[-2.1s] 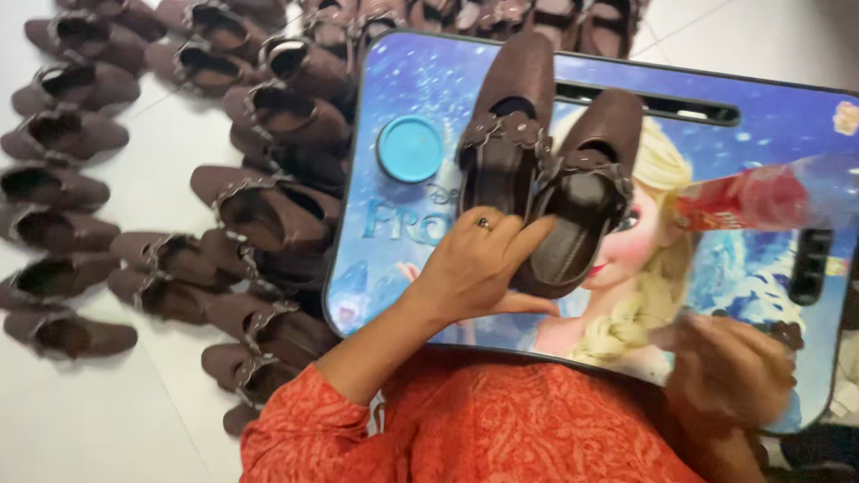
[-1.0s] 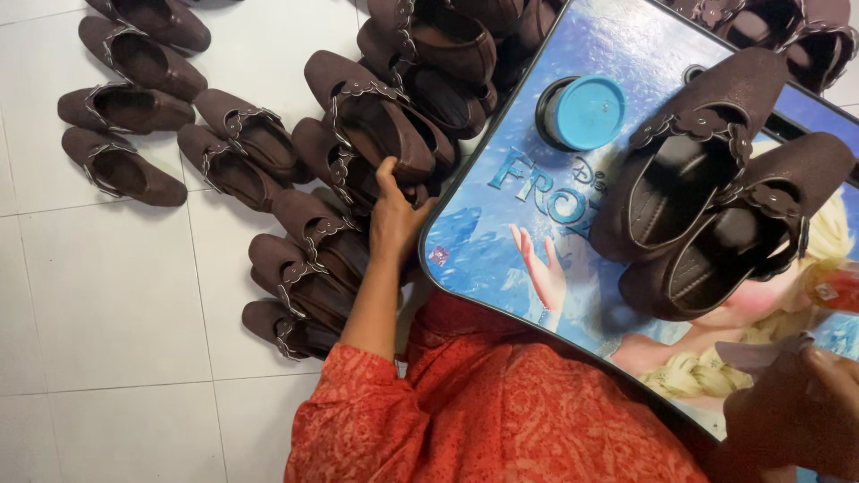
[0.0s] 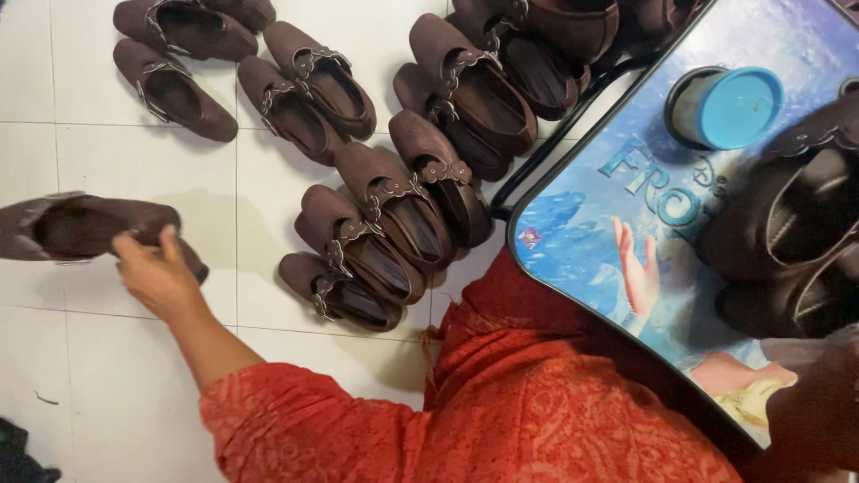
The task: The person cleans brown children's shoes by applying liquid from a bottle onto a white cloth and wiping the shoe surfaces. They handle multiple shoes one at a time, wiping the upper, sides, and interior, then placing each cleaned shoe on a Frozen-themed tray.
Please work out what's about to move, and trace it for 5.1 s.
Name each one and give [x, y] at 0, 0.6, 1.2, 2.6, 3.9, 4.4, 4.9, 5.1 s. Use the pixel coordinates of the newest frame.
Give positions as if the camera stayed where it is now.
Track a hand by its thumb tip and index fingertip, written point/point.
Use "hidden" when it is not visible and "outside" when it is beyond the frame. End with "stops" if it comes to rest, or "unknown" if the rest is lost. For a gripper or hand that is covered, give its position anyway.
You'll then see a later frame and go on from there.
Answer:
brown shoe with flower strap: [799, 295] [799, 295] [799, 295] [799, 295] [839, 251] [756, 290] [825, 300] [799, 290]
pair of brown shoes: [97, 233] [207, 235] [235, 239] stops
small white cloth: [799, 352] [794, 367] [836, 402] outside outside outside outside outside
left hand: [171, 198]/[127, 203] [271, 189]/[243, 200] [262, 224]/[226, 220] [685, 240]/[719, 189] [717, 341]/[762, 307] [640, 327]/[668, 308] [804, 340]/[792, 307] [808, 312]/[773, 304]
right hand: [817, 350]/[841, 341] [835, 371]/[858, 362] outside outside outside outside outside [844, 346]/outside

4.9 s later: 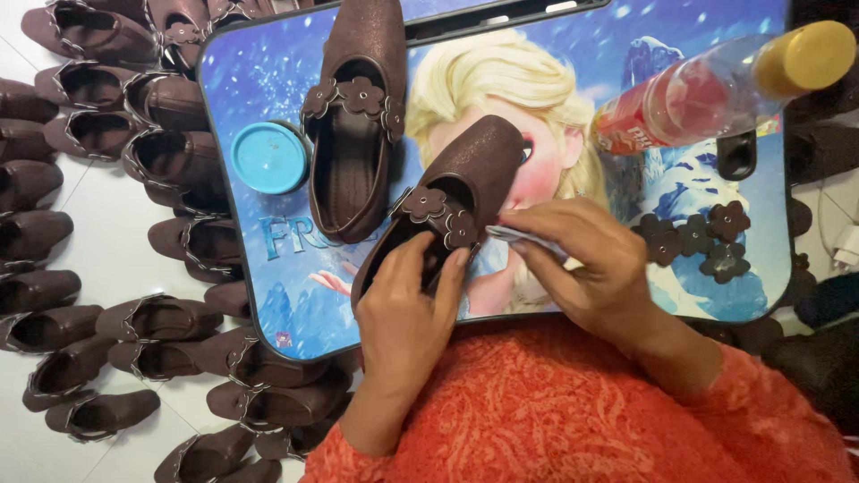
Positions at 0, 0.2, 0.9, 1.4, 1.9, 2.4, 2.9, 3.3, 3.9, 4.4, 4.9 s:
brown shoe with flower strap: [440, 215] [440, 210] [440, 204] [439, 205] [438, 205] [440, 206] [441, 208] [424, 218] [438, 213] [435, 215] [430, 237]
small white cloth: [521, 237] [493, 219] [459, 218] [460, 230] [457, 231] [455, 240] [485, 242] [515, 206] [475, 246] [439, 283] [403, 319]
left hand: [455, 255]/[429, 240] [449, 226]/[445, 230] [439, 221]/[443, 243] [441, 222]/[442, 246] [440, 219]/[441, 244] [441, 220]/[444, 240] [455, 221]/[447, 227] [415, 324]/[366, 279] [421, 309]/[374, 276] [421, 306]/[371, 273] [404, 299]/[344, 289]
right hand: [522, 239]/[518, 212] [488, 227]/[486, 201] [465, 233]/[466, 220] [469, 236]/[470, 225] [465, 230]/[467, 220] [467, 250]/[464, 234] [499, 233]/[494, 221] [514, 206]/[507, 193] [422, 240]/[420, 235] [443, 285]/[440, 277] [428, 317]/[410, 312]

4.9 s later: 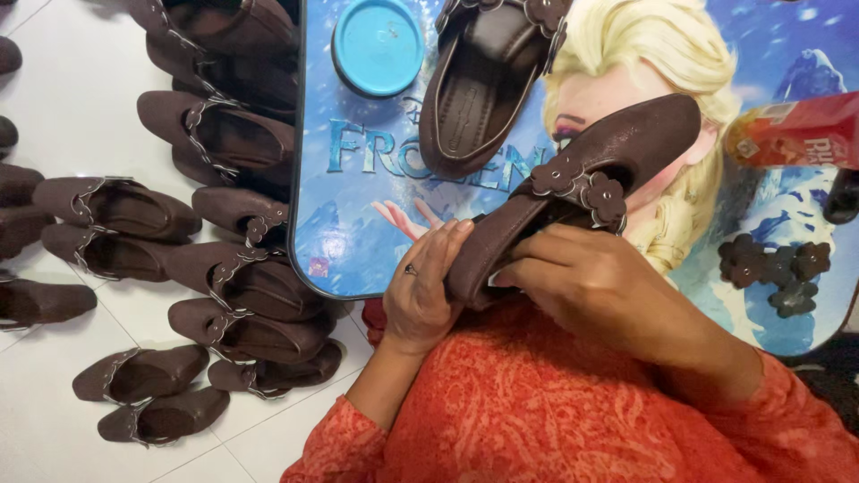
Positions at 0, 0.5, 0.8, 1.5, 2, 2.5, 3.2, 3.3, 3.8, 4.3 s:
brown shoe with flower strap: [574, 195] [583, 204] [578, 227] [567, 242] [562, 249] [568, 259] [595, 262] [593, 257] [594, 250] [601, 249]
small white cloth: [499, 278] [546, 285] [627, 188] [646, 204] [651, 201] [711, 186] [693, 194] [688, 193] [677, 188] [676, 187]
left hand: [476, 256]/[439, 228] [469, 269]/[487, 255] [481, 277]/[514, 286] [482, 301]/[508, 309] [485, 308]/[508, 315] [473, 325]/[502, 323] [672, 211]/[655, 189] [659, 209]/[647, 189] [621, 212]/[640, 187] [627, 210]/[633, 192]
right hand: [528, 283]/[513, 272] [566, 296]/[544, 273] [654, 195]/[648, 174] [674, 232]/[667, 202] [688, 225]/[683, 189] [730, 208]/[725, 183] [704, 202]/[709, 190] [700, 203]/[706, 188] [687, 202]/[697, 183] [684, 200]/[696, 182]

